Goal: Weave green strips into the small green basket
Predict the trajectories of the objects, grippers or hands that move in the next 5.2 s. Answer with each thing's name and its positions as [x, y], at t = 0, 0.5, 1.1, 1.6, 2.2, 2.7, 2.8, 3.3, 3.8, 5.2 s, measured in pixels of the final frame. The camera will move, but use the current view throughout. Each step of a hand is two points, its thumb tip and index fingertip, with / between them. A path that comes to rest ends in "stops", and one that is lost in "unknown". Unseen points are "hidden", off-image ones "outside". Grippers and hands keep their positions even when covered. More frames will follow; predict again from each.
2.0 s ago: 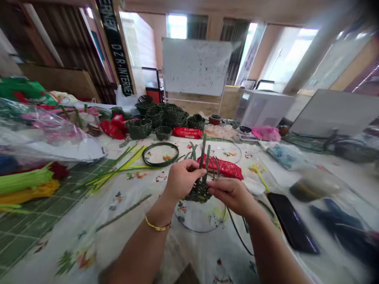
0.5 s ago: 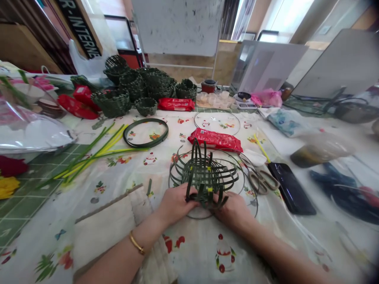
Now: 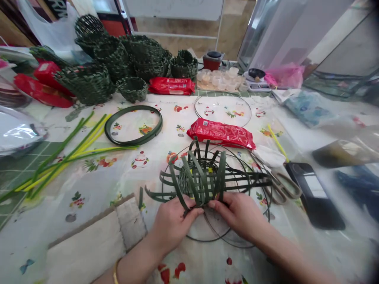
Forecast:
small unfinished green woven basket: [200, 180] [200, 179] [204, 180] [204, 179] [205, 180] [202, 218] [209, 198] [212, 201] [195, 225] [202, 185]
long thin green weaving strip: [219, 235] [217, 239] [219, 236] [217, 237] [217, 239] [210, 264] [212, 257] [217, 244] hidden [205, 243]
left hand: [200, 208]/[199, 211] [197, 203]/[196, 205] [199, 203]/[198, 202] [200, 207]/[207, 201] [191, 199]/[189, 198] [172, 227]/[184, 211] [159, 244]/[162, 215] [204, 227]/[182, 188] [196, 232]/[167, 204] [199, 221]/[176, 170]
right hand: [211, 202]/[218, 212] [211, 199]/[218, 212] [212, 205]/[211, 205] [214, 203]/[208, 198] [213, 212]/[207, 204] [235, 222]/[229, 217] [250, 212]/[244, 217] [251, 210]/[253, 224] unknown

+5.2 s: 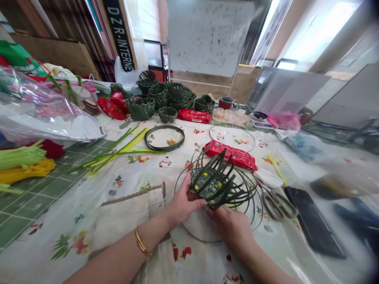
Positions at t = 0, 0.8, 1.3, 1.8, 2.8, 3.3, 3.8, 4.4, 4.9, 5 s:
small unfinished green woven basket: [212, 184] [217, 185] [216, 183] [220, 180] [209, 185] [216, 183] [221, 175] [212, 168] [215, 170] [214, 167]
long thin green weaving strip: [210, 233] [247, 211] [246, 212] [247, 210] [246, 211] [227, 239] [226, 231] [229, 214] [222, 220] [215, 216]
left hand: [209, 204]/[194, 171] [212, 215]/[214, 214] [212, 213]/[215, 198] [210, 216]/[220, 202] [212, 223]/[228, 204] [221, 207]/[223, 205] [228, 190]/[232, 193] [213, 172]/[214, 176] [208, 173]/[205, 176] [206, 168]/[202, 171]
right hand: [212, 208]/[213, 213] [213, 213]/[211, 212] [214, 212]/[209, 210] [217, 207]/[213, 209] [213, 222]/[206, 216] [228, 212]/[224, 206] [244, 202]/[240, 198] [262, 190]/[257, 186] [256, 162]/[250, 172] [257, 166]/[250, 175]

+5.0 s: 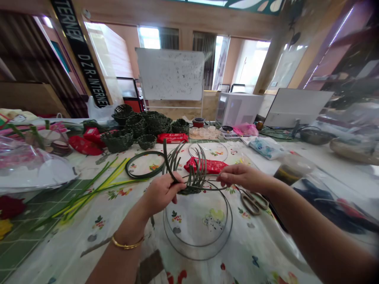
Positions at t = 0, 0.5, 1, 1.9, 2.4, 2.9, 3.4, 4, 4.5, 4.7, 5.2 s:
small unfinished green woven basket: [191, 181] [186, 174] [194, 161] [191, 176] [196, 179] [206, 196] [202, 193] [192, 185] [194, 178] [194, 184] [199, 190]
long thin green weaving strip: [198, 225] [203, 223] [214, 214] [215, 215] [210, 219] [219, 222] [214, 222] [211, 223] [217, 223] [221, 224] [210, 238]
beige cloth with brown stripes: [124, 262] [143, 281] outside [186, 274] [186, 265] stops
left hand: [184, 185]/[182, 187] [175, 162]/[169, 165] [182, 147]/[175, 150] [184, 173]/[178, 172] [192, 181]/[190, 186] [199, 201]/[195, 205] [196, 197]/[192, 202] [185, 187]/[183, 190] [183, 172]/[179, 174] [187, 172]/[181, 174] [197, 177]/[193, 179]
right hand: [220, 173]/[220, 182] outside outside/[195, 273] unknown

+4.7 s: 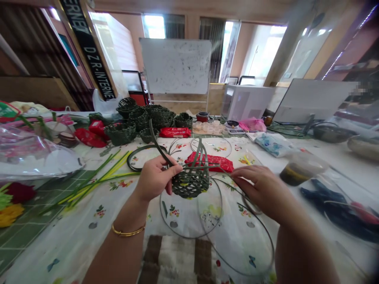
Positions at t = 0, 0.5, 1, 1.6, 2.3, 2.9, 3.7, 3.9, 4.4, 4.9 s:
small unfinished green woven basket: [190, 179] [195, 186] [199, 191] [199, 180] [200, 187] [196, 189] [196, 183] [196, 183] [197, 177] [204, 189]
long thin green weaving strip: [216, 222] [203, 236] [201, 234] [198, 229] [197, 230] [195, 230] [188, 230] [189, 229] [188, 225] [211, 216]
left hand: [182, 167]/[177, 169] [194, 172]/[189, 175] [198, 172]/[192, 173] [201, 178]/[196, 171] [199, 173]/[197, 172] [196, 169]/[188, 177] [195, 168]/[192, 172] [195, 165]/[191, 169] [196, 178]/[197, 178] [195, 192]/[197, 196]
right hand: [234, 177]/[229, 178] [204, 181]/[204, 173] [207, 178]/[206, 181] [203, 186]/[200, 191] [204, 184]/[201, 188] [201, 187]/[197, 183] [198, 179]/[197, 178] [198, 179]/[198, 178] [204, 181]/[208, 184] [231, 172]/[235, 173]

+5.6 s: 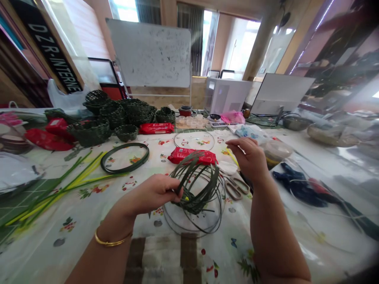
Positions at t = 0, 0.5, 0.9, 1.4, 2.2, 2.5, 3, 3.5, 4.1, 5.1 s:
small unfinished green woven basket: [195, 193] [183, 182] [177, 172] [176, 181] [179, 184] [177, 192] [177, 191] [178, 187] [186, 187] [189, 198]
long thin green weaving strip: [200, 217] [193, 218] [187, 217] [184, 216] [180, 217] [169, 223] [162, 221] [165, 219] [189, 213] [198, 219]
left hand: [176, 196]/[180, 203] [169, 183]/[169, 181] [170, 174]/[167, 171] [172, 171]/[167, 168] [168, 170]/[180, 159] [179, 167]/[174, 173] [178, 166]/[177, 164] [177, 176]/[177, 172] [177, 185]/[178, 186] [176, 187]/[176, 187]
right hand: [229, 146]/[224, 146] [205, 177]/[202, 174] [184, 184]/[189, 172] [183, 177]/[189, 173] [179, 177]/[189, 180] [177, 178]/[185, 182] [178, 176]/[184, 181] [179, 172]/[185, 178] [207, 166]/[207, 168] [222, 164]/[226, 168]

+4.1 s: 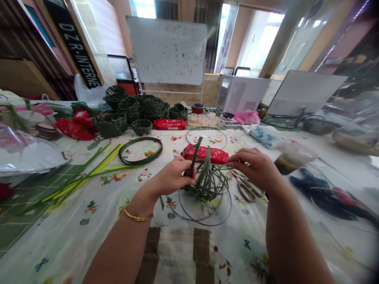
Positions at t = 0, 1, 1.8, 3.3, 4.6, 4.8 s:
small unfinished green woven basket: [203, 183] [207, 194] [201, 176] [227, 201] [227, 198] [211, 184]
long thin green weaving strip: [206, 209] [213, 216] [227, 220] [250, 211] [250, 209] [242, 200]
left hand: [194, 180]/[195, 181] [194, 182]/[194, 182] [187, 170]/[186, 170] [217, 206]/[214, 216] [216, 199]/[211, 208] [206, 183]/[203, 187]
right hand: [225, 164]/[225, 166] [242, 163]/[245, 167] [249, 212]/[250, 212] [236, 159]/[237, 159] [253, 166]/[255, 167] [266, 169]/[270, 169]

